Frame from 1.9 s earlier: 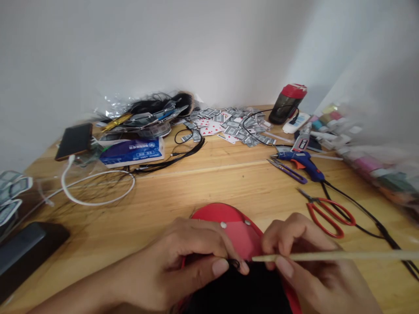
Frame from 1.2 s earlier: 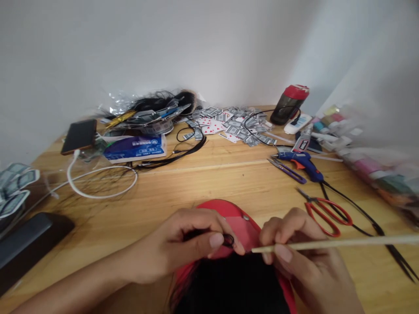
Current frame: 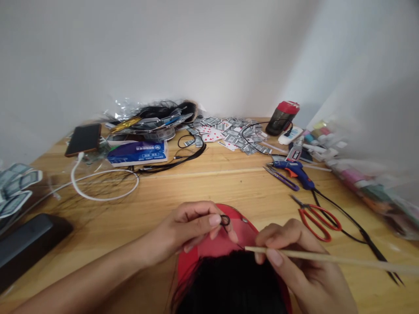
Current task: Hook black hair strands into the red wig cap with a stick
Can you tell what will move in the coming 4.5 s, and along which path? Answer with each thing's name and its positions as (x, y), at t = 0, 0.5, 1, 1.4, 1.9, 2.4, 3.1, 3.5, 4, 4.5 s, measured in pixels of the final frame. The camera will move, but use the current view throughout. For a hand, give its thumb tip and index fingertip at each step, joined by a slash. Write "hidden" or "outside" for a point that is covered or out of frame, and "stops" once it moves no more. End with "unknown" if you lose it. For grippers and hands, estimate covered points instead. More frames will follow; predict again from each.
thin wooden hook stick: (331, 259) (333, 234) (337, 247) (339, 240) (338, 238) (335, 253) (335, 233) (336, 231) (337, 236) (338, 228)
small looped bunch of black hair strands: (224, 221) (228, 229) (232, 237) (232, 239) (230, 238) (224, 223) (226, 225) (228, 231) (231, 237) (231, 239)
left hand: (224, 214)/(218, 236) (227, 225)/(227, 251) (231, 232)/(240, 258) (232, 236)/(242, 258) (231, 234)/(236, 258) (222, 217)/(214, 237) (225, 219)/(219, 240) (228, 227)/(235, 250) (231, 235)/(237, 256) (231, 235)/(239, 257)
right hand: (264, 243)/(269, 255) (267, 230)/(272, 249) (276, 237)/(282, 267) (277, 232)/(286, 263) (272, 237)/(272, 261) (273, 241)/(270, 261) (278, 236)/(274, 254) (276, 237)/(276, 260) (276, 238)/(276, 266) (278, 230)/(280, 253)

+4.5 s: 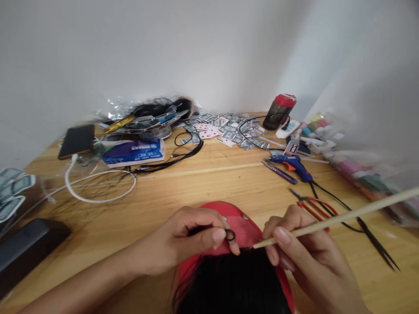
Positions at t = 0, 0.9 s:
thin wooden hook stick: (336, 220) (350, 216)
small looped bunch of black hair strands: (229, 235) (146, 169)
left hand: (228, 232)/(237, 253) (155, 149)/(154, 157)
right hand: (276, 224)/(278, 247) (292, 210)/(299, 228)

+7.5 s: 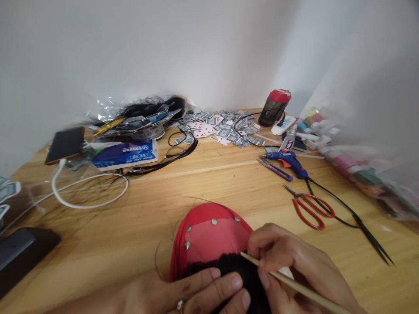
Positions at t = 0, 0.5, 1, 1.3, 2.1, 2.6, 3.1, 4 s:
thin wooden hook stick: (304, 290) (328, 282) (336, 252) (352, 257) (374, 257) (380, 259) (371, 247) (339, 230)
small looped bunch of black hair strands: hidden hidden (201, 251) (104, 82) (236, 253) hidden hidden hidden
right hand: (261, 265)/(270, 283) (261, 257)/(268, 272) (253, 244)/(264, 258) (255, 247)/(267, 261) (255, 247)/(266, 263) (256, 253)/(271, 266) (254, 252)/(267, 261) (257, 245)/(267, 254)

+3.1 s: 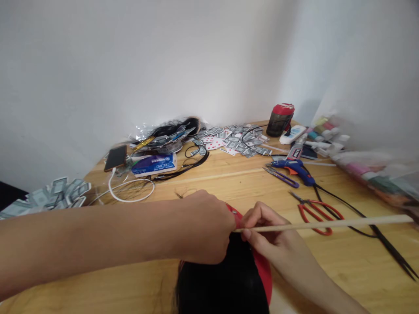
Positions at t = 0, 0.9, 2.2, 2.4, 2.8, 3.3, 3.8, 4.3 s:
thin wooden hook stick: (324, 224) (302, 213) (283, 209) (282, 207) (287, 210) (287, 225) (291, 212) (285, 250)
small looped bunch of black hair strands: hidden hidden hidden hidden (207, 229) (207, 227) (206, 220) (203, 211)
left hand: (222, 232)/(216, 242) (217, 232)/(215, 240) (196, 244)/(191, 259) (202, 245)/(202, 263) (208, 226)/(215, 252) (209, 223)/(210, 251) (207, 218)/(216, 238) (201, 208)/(195, 225)
right hand: (241, 230)/(250, 236) (244, 225)/(250, 231) (242, 222)/(250, 226) (240, 220)/(250, 226) (241, 221)/(250, 229) (239, 227)/(250, 236) (242, 221)/(252, 228) (241, 232)/(245, 240)

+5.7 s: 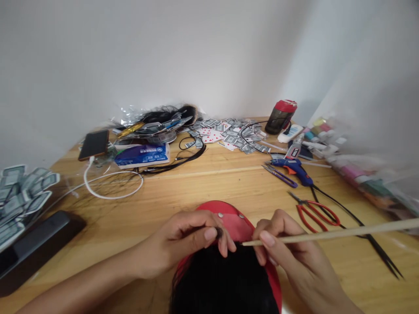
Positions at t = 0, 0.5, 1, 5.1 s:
thin wooden hook stick: (331, 235) (332, 227) (331, 232) (308, 267)
small looped bunch of black hair strands: (218, 233) (219, 235) (156, 178) hidden
left hand: (221, 229)/(229, 257) (224, 233)/(232, 261) (160, 158)/(158, 172) unknown
right hand: (262, 229)/(270, 253) (260, 223)/(271, 250) (264, 218)/(272, 244) (257, 247)/(261, 257)

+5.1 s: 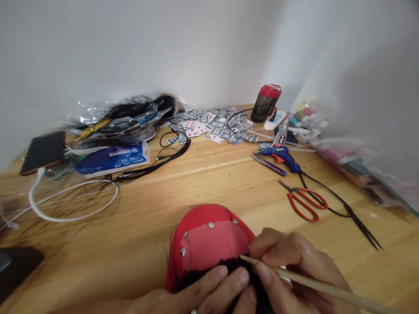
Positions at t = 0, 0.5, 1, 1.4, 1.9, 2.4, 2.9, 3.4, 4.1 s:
thin wooden hook stick: (321, 287) (332, 276) (341, 240) (365, 239) (353, 234) (336, 225) (315, 219) (320, 220) (323, 219)
small looped bunch of black hair strands: hidden hidden hidden hidden hidden hidden hidden (212, 266) (210, 253)
right hand: (257, 262)/(265, 280) (256, 256)/(263, 272) (254, 239)/(262, 259) (255, 239)/(270, 258) (258, 240)/(271, 258) (258, 235)/(267, 247) (257, 231)/(263, 241) (251, 240)/(259, 248) (254, 235)/(263, 246)

